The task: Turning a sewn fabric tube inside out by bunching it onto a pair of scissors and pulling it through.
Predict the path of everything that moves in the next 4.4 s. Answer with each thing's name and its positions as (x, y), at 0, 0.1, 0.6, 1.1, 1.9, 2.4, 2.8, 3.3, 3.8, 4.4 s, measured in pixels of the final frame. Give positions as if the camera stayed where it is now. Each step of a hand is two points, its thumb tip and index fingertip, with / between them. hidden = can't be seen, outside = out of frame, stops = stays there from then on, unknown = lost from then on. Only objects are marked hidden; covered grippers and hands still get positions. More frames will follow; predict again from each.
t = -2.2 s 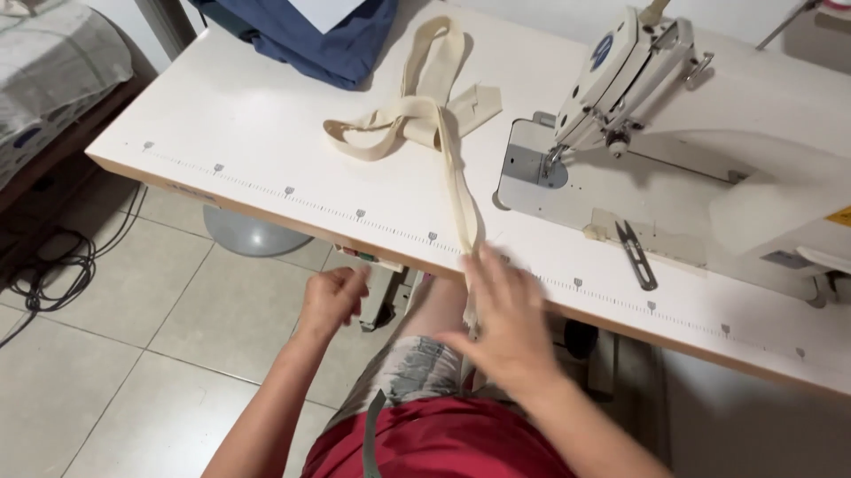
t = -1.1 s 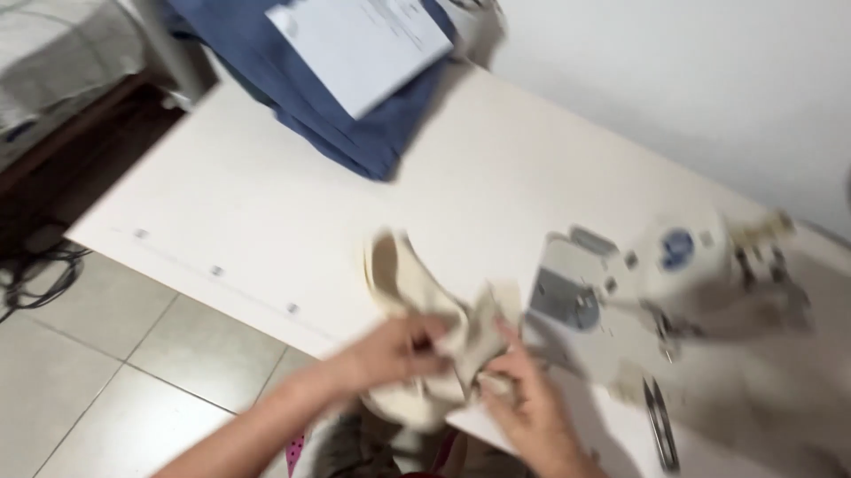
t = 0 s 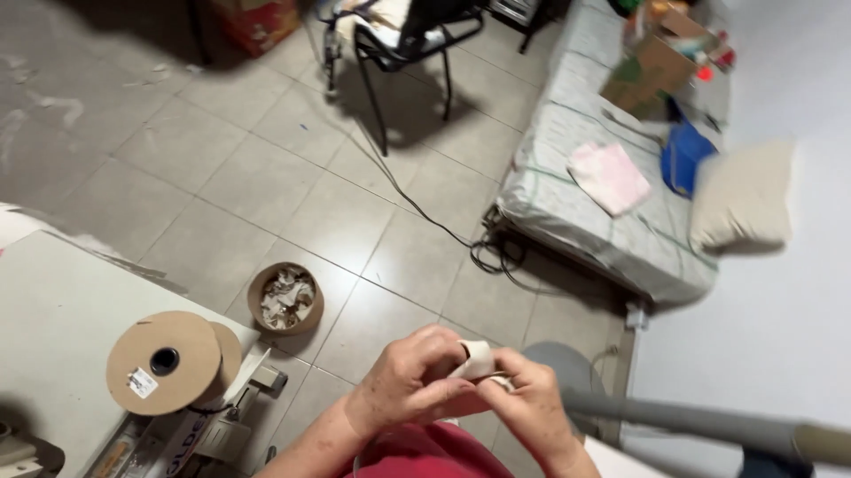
cream fabric tube: (476, 361) (458, 295) (390, 74) outside outside outside outside outside outside outside
left hand: (469, 379)/(466, 355) (451, 328)/(449, 279) (366, 75)/(379, 77) outside outside outside unknown
right hand: (478, 378)/(473, 371) (480, 308)/(476, 304) (417, 49)/(415, 59) outside outside unknown

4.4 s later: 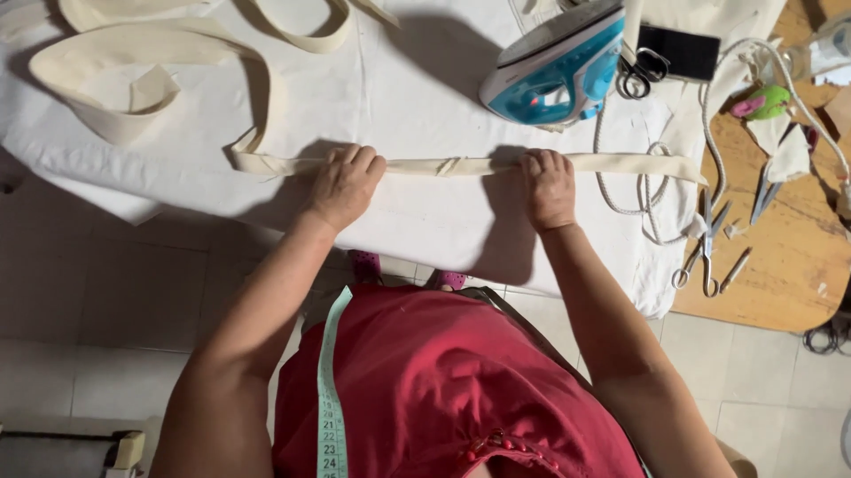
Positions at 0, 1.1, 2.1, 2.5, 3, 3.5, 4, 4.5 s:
cream fabric tube: (286, 166) (352, 155) (291, 103) (317, 109) (343, 118) (341, 119) (350, 122) (338, 118)
silver metal scissors: (703, 248) (703, 248) (703, 248) (703, 248) (703, 248) (703, 248) (703, 232) (691, 278)
left hand: (377, 168)/(376, 171) (327, 148)/(302, 127) unknown
right hand: (522, 165)/(522, 161) (654, 261)/(647, 221) (546, 220)/(543, 203) (561, 217)/(565, 207) (569, 228)/(569, 220) (676, 268)/(706, 265) (683, 277)/(710, 263) (678, 315)/(675, 301)

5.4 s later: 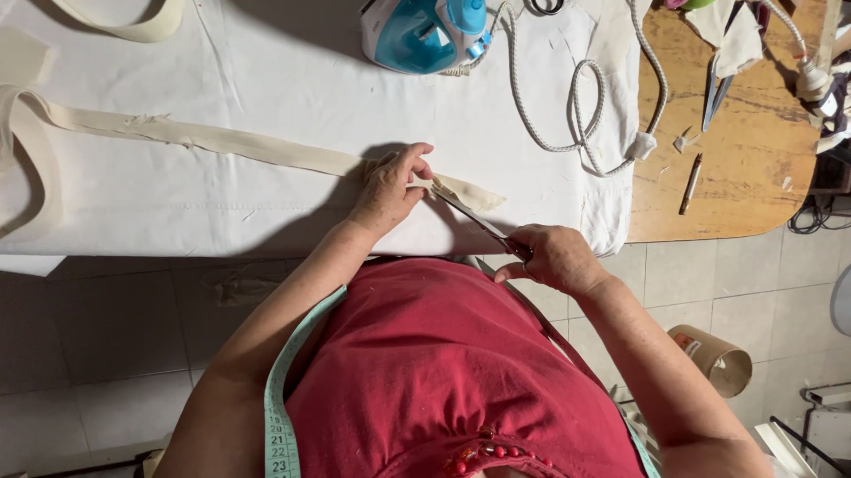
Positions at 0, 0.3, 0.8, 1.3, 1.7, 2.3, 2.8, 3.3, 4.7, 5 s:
cream fabric tube: (179, 134) (181, 135) (198, 134) (190, 135) (189, 136) (196, 133) (211, 134) (214, 130) stops
silver metal scissors: (487, 227) (486, 229) (645, 178) (623, 175) stops
left hand: (424, 193)/(431, 149) (426, 189)/(427, 136) (390, 184)/(383, 148) (342, 175)/(325, 157) (401, 177)/(400, 180) (410, 180)/(426, 175) (441, 181)/(433, 176) (439, 173)/(431, 173) (442, 171)/(436, 178) (445, 171)/(449, 177)
right hand: (498, 278)/(512, 252) (488, 274)/(496, 253) (610, 210)/(634, 199) (445, 208)/(445, 185) (450, 195)/(451, 187) (469, 194)/(470, 187) (468, 186)/(473, 182) (470, 202)/(472, 195) (450, 211)/(453, 181) (474, 206)/(478, 187)

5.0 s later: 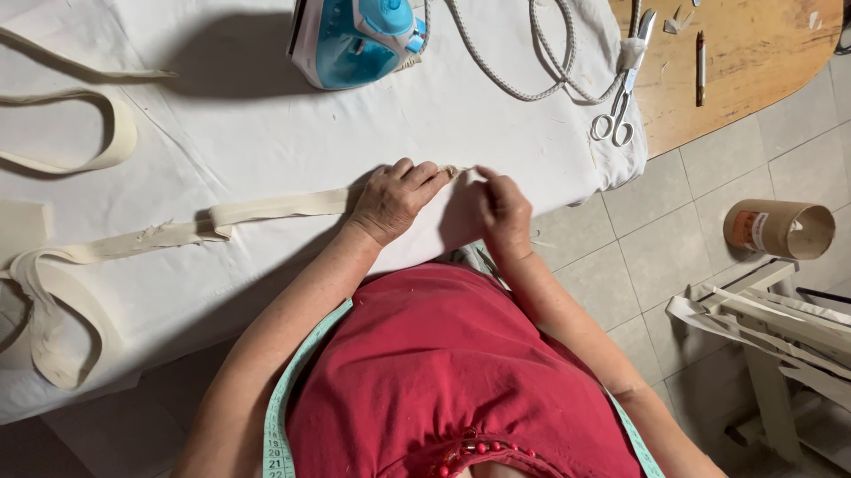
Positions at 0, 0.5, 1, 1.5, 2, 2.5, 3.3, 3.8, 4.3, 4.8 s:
cream fabric tube: (213, 223) (213, 221) (214, 224) (217, 228) (205, 253) (205, 263) (298, 251) (210, 267) (241, 210) (145, 228)
left hand: (434, 175)/(440, 180) (436, 175)/(445, 178) (435, 177)/(442, 181) (458, 193)/(449, 177) (463, 185)/(460, 190) (475, 191)/(472, 199) (476, 215)/(460, 212) (423, 212)/(425, 206) (226, 226)/(135, 204) (475, 211)/(464, 207)
right hand: (477, 190)/(475, 170) (472, 182)/(471, 164) (478, 169)/(478, 159) (475, 173)/(476, 172) (504, 172)/(503, 166) (509, 185)/(507, 174) (681, 113)/(685, 120) (500, 184)/(493, 159) (533, 144)/(521, 139) (523, 231)/(468, 181)

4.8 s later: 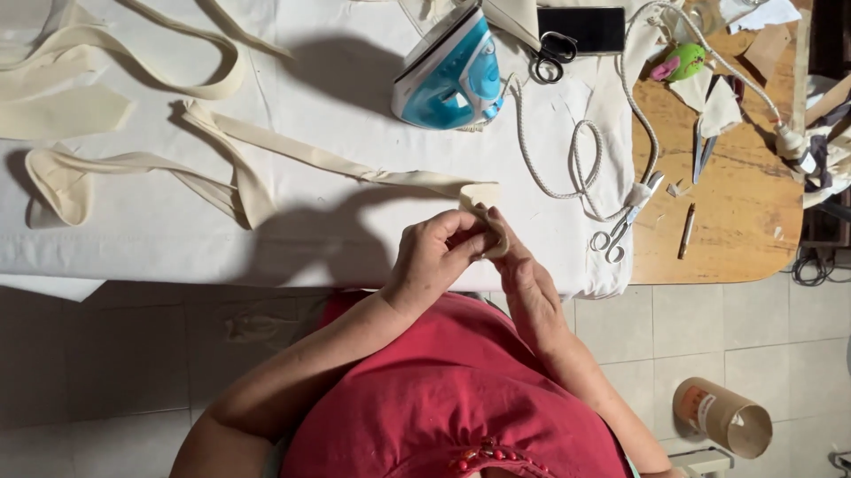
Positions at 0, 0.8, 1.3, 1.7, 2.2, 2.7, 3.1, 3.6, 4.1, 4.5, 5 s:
cream fabric tube: (246, 133) (255, 128) (253, 128) (255, 129) (256, 130) (258, 127) (262, 129) (288, 129) (308, 134) (295, 132) (304, 137)
left hand: (492, 239)/(484, 233) (480, 235)/(474, 233) (477, 244)/(478, 238) (477, 239)/(473, 243) (477, 245)/(480, 243) (480, 245)/(476, 250) (470, 241)/(473, 240) (466, 246)/(466, 251) (474, 258)/(470, 253) (466, 275)/(461, 275) (470, 258)/(469, 285)
right hand: (531, 256)/(497, 210) (486, 236)/(489, 242) (490, 234)/(497, 227) (483, 245)/(500, 224) (484, 247)/(506, 212) (492, 247)/(499, 222) (478, 247)/(488, 227) (489, 240)/(486, 230) (477, 253)/(489, 244) (468, 272)/(479, 257) (464, 280)/(471, 275)

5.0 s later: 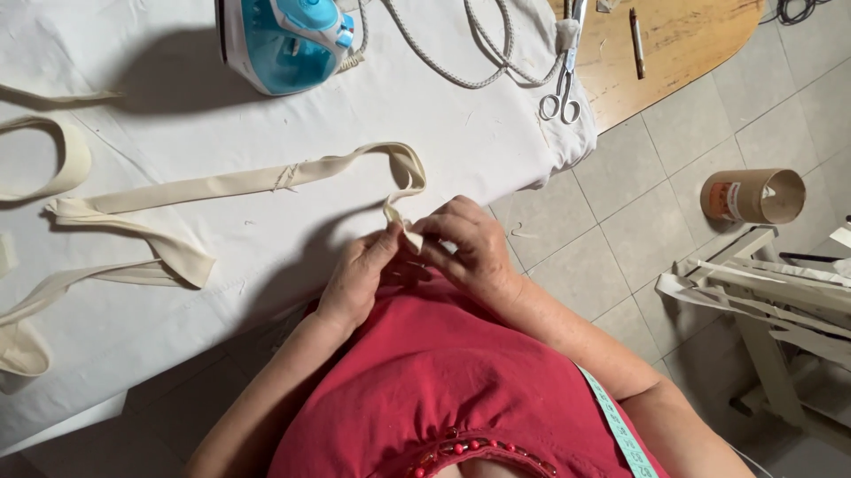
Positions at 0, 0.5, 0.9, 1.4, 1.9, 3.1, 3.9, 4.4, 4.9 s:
cream fabric tube: (153, 197) (200, 174) (216, 195) (195, 214) (185, 262) (175, 302) (116, 331) (124, 332) (141, 314)
dark-handled large scissors: outside outside outside outside outside (697, 48) (405, 351) (334, 446) (349, 426)
left hand: (406, 216)/(423, 240) (405, 216)/(402, 207) (217, 285)/(162, 278) (312, 221)/(320, 213) (324, 227)/(332, 218) (291, 201)/(310, 195) (229, 246)/(261, 246) (269, 252)/(286, 248) (318, 239)/(328, 230)
right hand: (413, 240)/(417, 231) (485, 179)/(494, 165) outside outside outside outside (485, 250)/(462, 204) (454, 287)/(414, 257) (457, 289)/(414, 255)

